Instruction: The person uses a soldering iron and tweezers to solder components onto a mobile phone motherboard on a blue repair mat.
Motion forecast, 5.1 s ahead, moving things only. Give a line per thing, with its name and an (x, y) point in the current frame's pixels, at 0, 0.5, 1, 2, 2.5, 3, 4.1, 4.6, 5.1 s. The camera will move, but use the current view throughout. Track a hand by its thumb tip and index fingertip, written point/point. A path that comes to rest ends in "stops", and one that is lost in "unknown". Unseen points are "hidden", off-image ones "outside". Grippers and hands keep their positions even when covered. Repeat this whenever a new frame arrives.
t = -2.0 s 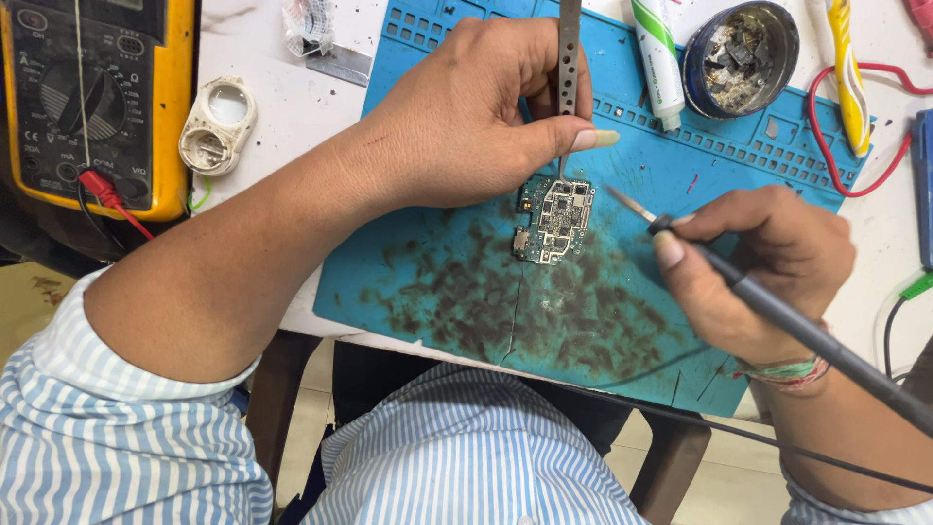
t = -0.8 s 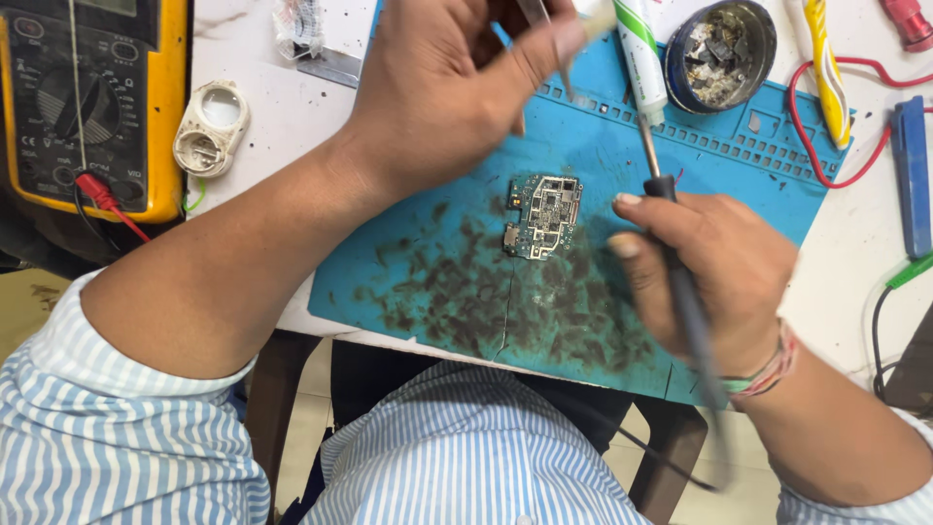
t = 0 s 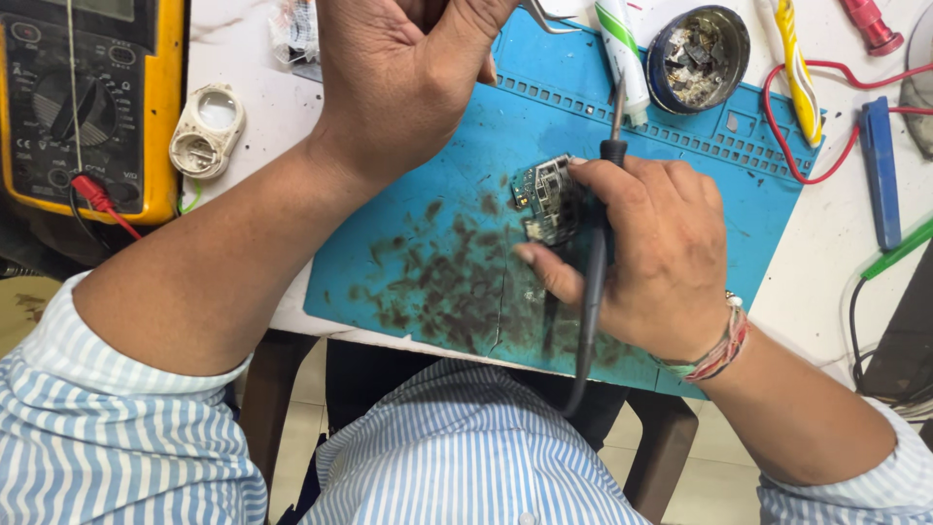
grey soldering iron: (598, 251) (766, 227) (742, 276) (726, 271) (727, 272) (727, 270) (722, 277) stops
perforated metal tweezers: (539, 12) (537, 41) (547, 63) stops
left hand: outside/(512, 34) (565, 72)/(553, 77) (575, 116)/(547, 116) stops
right hand: (537, 250)/(587, 168) (725, 192)/(724, 124) (647, 225)/(667, 210) (626, 231)/(646, 218) (627, 231)/(646, 218) (625, 229)/(643, 218) (619, 234)/(639, 220) stops

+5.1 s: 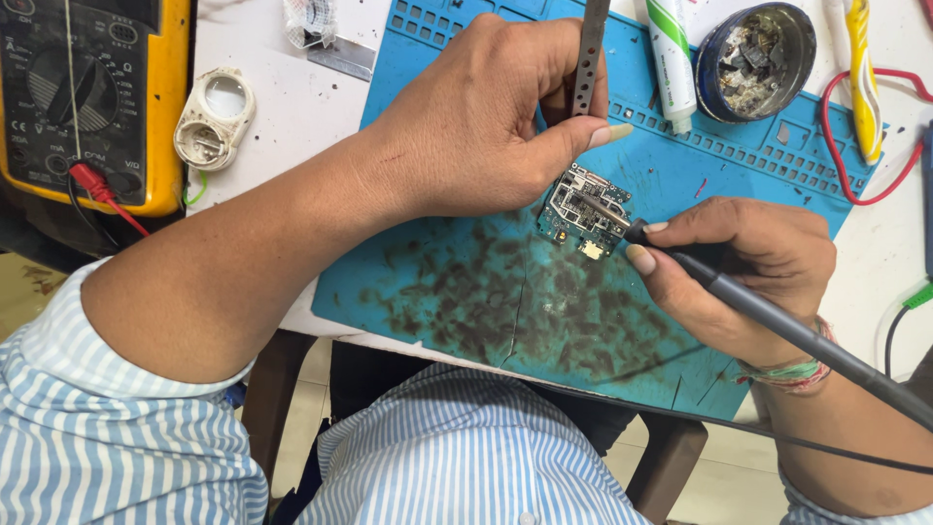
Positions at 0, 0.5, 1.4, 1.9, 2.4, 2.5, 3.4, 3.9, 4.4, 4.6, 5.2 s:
grey soldering iron: (752, 305) (767, 300) (638, 261) (789, 308) (786, 328) (772, 327) (753, 323) stops
perforated metal tweezers: (588, 73) (586, 72) outside (581, 50) (594, 94) stops
left hand: (606, 131)/(579, 126) (613, 121)/(583, 123) (598, 8)/(575, 37) (619, 103)/(592, 99) (609, 156)/(584, 140) (609, 157)/(586, 139) (605, 161)/(584, 138) stops
right hand: (643, 251)/(666, 232) (663, 228)/(682, 200) (570, 259)/(636, 175) (716, 234)/(725, 180) (694, 261)/(719, 250) (673, 268)/(695, 258) (650, 269)/(671, 259) (647, 271)/(671, 259) stops

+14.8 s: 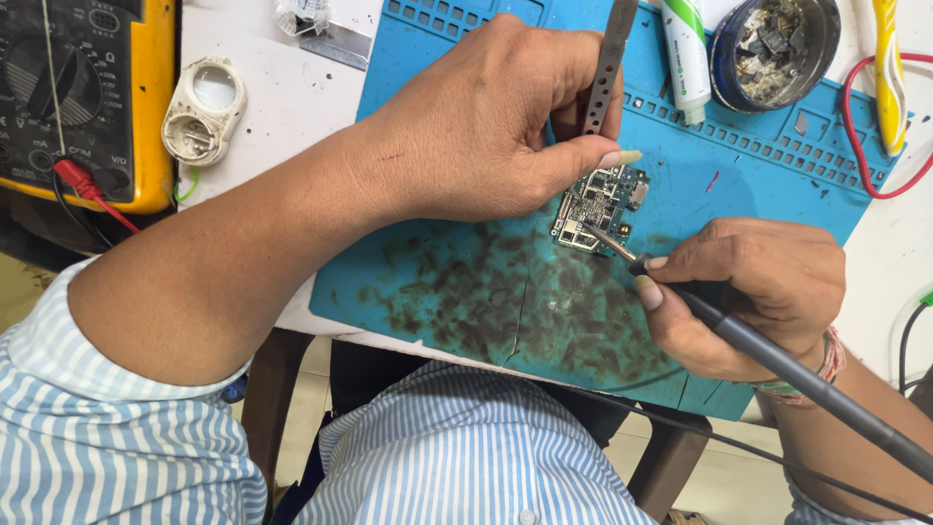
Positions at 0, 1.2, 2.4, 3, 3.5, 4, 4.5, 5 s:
grey soldering iron: (752, 343) (680, 278) (789, 331) (765, 255) (760, 250) (733, 246) (723, 245) (716, 246)
perforated metal tweezers: (604, 88) (580, 32) (594, 66) (593, 38) (588, 49) (588, 46) (587, 48) (583, 53)
phone motherboard: (599, 210) (592, 196) (577, 198) stops
white and green tube: (687, 52) (687, 52) (687, 52) (687, 52) (687, 52) (652, 57) (644, 60) (640, 61)
left hand: (606, 152)/(595, 129) (601, 35)/(592, 51) (626, 119)/(599, 107) (627, 62)/(615, 61) (638, 84)/(619, 89) (637, 70)/(618, 84) (629, 64)/(616, 73) (627, 68)/(603, 86)
right hand: (646, 277)/(669, 273) (630, 237)/(651, 192) (731, 244)/(763, 220) (729, 172)/(748, 133) (717, 174)/(733, 118) (683, 183)/(702, 130) (662, 195)/(692, 127) (649, 207)/(684, 131)

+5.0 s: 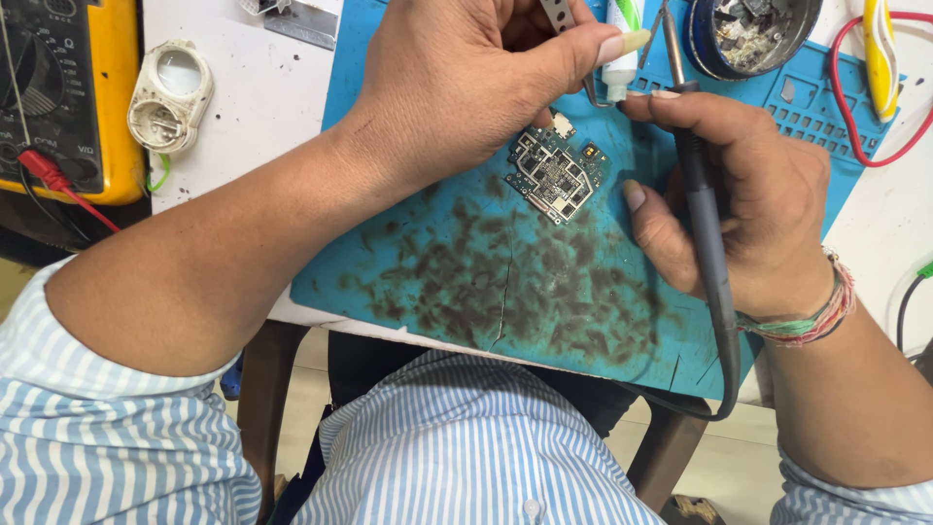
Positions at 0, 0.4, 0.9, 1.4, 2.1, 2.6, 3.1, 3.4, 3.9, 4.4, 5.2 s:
grey soldering iron: (706, 219) (785, 257) (779, 308) (757, 297) (749, 298) (746, 298) stops
perforated metal tweezers: (564, 23) (554, 49) (560, 69) stops
white and green tube: (622, 29) (649, 35) stops
left hand: (609, 37)/(586, 58) (605, 97)/(574, 98) (592, 143)/(562, 127) (597, 149)/(560, 131) (591, 151)/(558, 132) (590, 133)/(559, 115) (588, 130)/(553, 115) stops
right hand: (638, 183)/(670, 101) (717, 188)/(726, 124) (692, 232)/(718, 214) (656, 238)/(684, 231) (647, 239)/(677, 233) (648, 242)/(676, 232) stops

